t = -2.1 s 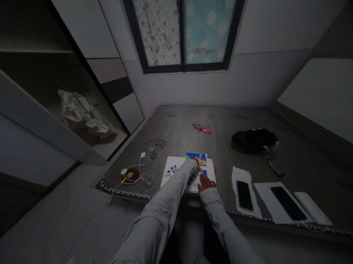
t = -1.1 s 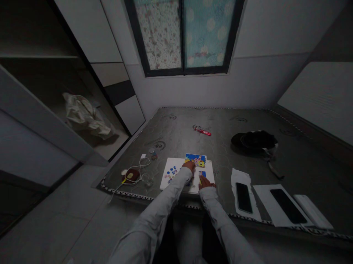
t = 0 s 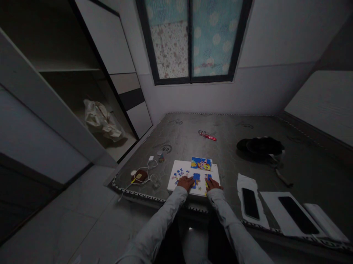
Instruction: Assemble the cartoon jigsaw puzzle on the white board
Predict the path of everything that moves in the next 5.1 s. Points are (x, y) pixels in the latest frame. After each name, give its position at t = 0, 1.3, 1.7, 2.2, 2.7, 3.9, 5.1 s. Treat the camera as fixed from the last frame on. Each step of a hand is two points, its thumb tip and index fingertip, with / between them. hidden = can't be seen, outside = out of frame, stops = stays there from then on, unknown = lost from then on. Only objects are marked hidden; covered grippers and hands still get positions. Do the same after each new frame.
small multicolored jigsaw piece: hidden hidden hidden hidden hidden (187, 184) (196, 196)
left hand: (192, 186)/(195, 181) (191, 184)/(194, 181) (182, 184)/(185, 180) (175, 182)/(176, 179) (179, 188)/(178, 187) (187, 186)/(187, 184) (196, 197)/(194, 193)
right hand: (209, 188)/(206, 180) (210, 188)/(208, 181) (212, 203)/(210, 201) (210, 204)/(209, 202) (210, 204)/(209, 203) (210, 203)/(208, 203) (206, 202)/(206, 203)

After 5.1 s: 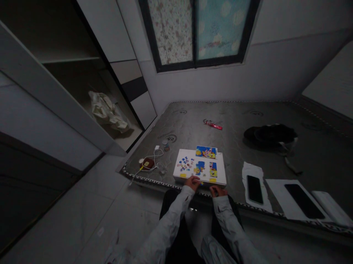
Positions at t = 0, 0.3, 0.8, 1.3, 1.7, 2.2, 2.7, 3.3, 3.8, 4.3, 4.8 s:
left hand: (200, 183)/(199, 180) (201, 183)/(200, 180) (195, 177)/(195, 176) (195, 177)/(195, 178) (191, 174)/(192, 174) (192, 173)/(193, 171) (194, 172)/(194, 172) (189, 171)/(188, 171) (186, 176)/(186, 176) (191, 176)/(191, 174) (191, 171)/(191, 170)
right hand: (210, 187)/(210, 189) (204, 183)/(205, 186) (203, 177)/(203, 180) (201, 178)/(201, 181) (200, 182)/(198, 176) (200, 178)/(197, 173) (199, 177)/(196, 173) (200, 176)/(197, 172) (210, 182)/(207, 178) (214, 194)/(210, 191) (216, 193)/(212, 191)

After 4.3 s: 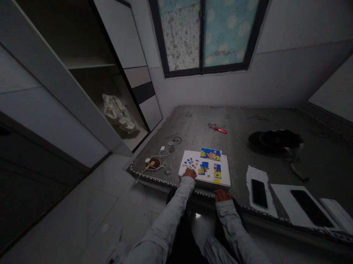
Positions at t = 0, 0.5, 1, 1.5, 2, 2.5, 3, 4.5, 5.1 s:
left hand: (195, 176)/(195, 175) (195, 171)/(196, 170) (191, 170)/(192, 168) (189, 171)/(190, 166) (192, 174)/(193, 169) (197, 170)/(197, 168) (194, 171)/(194, 170) unknown

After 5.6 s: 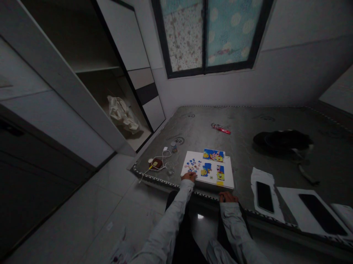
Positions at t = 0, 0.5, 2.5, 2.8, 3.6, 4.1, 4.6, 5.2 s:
pink jigsaw piece: hidden hidden hidden (195, 180) (201, 209) (198, 235) (196, 240) (184, 244)
left hand: (195, 175)/(195, 174) (195, 176)/(195, 175) (184, 171)/(184, 171) (196, 180)/(194, 180) (198, 208)/(198, 205) (192, 240)/(196, 228) (189, 256)/(193, 244) (182, 247)/(183, 239)
right hand: (222, 195)/(219, 195) (222, 195)/(219, 195) (221, 195)/(219, 195) (220, 196)/(218, 194) (200, 213)/(200, 204) (197, 234)/(199, 224) (198, 239)/(196, 223) (189, 243)/(183, 233)

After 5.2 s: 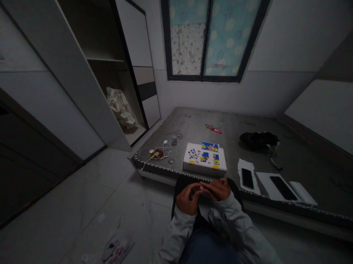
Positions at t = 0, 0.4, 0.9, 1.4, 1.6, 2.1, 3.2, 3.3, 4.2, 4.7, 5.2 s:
pink jigsaw piece: (201, 188) (201, 194) (202, 195) (207, 203) (208, 204) (207, 204) (217, 194) (219, 193) (216, 173) (223, 153) (220, 146)
left hand: (200, 189)/(200, 186) (199, 194)/(198, 192) (198, 197)/(201, 192) (203, 202)/(207, 200) (204, 203)/(207, 202) (202, 202)/(208, 199) (215, 193)/(216, 190) (216, 192)/(218, 190) (211, 171)/(211, 168) (204, 163)/(205, 158) (205, 165)/(204, 158)
right hand: (204, 188)/(200, 183) (203, 193)/(199, 188) (202, 199)/(202, 192) (207, 208)/(208, 200) (207, 212)/(209, 203) (204, 208)/(208, 204) (217, 197)/(217, 194) (218, 195)/(217, 193) (217, 172)/(215, 173) (224, 151)/(223, 154) (220, 145)/(219, 146)

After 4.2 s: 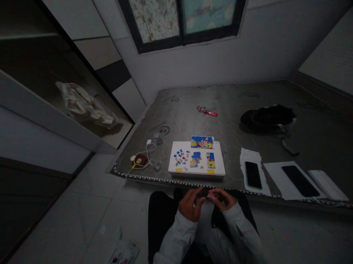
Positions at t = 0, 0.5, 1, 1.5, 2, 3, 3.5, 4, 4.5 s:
pink jigsaw piece: (210, 195) (219, 157) (214, 143) (212, 144) (202, 144) (190, 150) (190, 152) (191, 153) (185, 149)
left hand: (201, 196)/(202, 189) (196, 169)/(196, 162) (197, 171)/(196, 162) (198, 170)/(196, 161) (189, 144)/(190, 144) (190, 151)/(189, 149) (189, 152)/(190, 150) (189, 153)/(190, 150) (186, 151)/(185, 149)
right hand: (211, 195)/(209, 193) (219, 155)/(220, 156) (214, 142)/(214, 143) (213, 143)/(211, 143) (202, 143)/(202, 143) (192, 149)/(191, 150) (192, 152)/(192, 152) (194, 152)/(193, 153) (197, 151)/(196, 150)

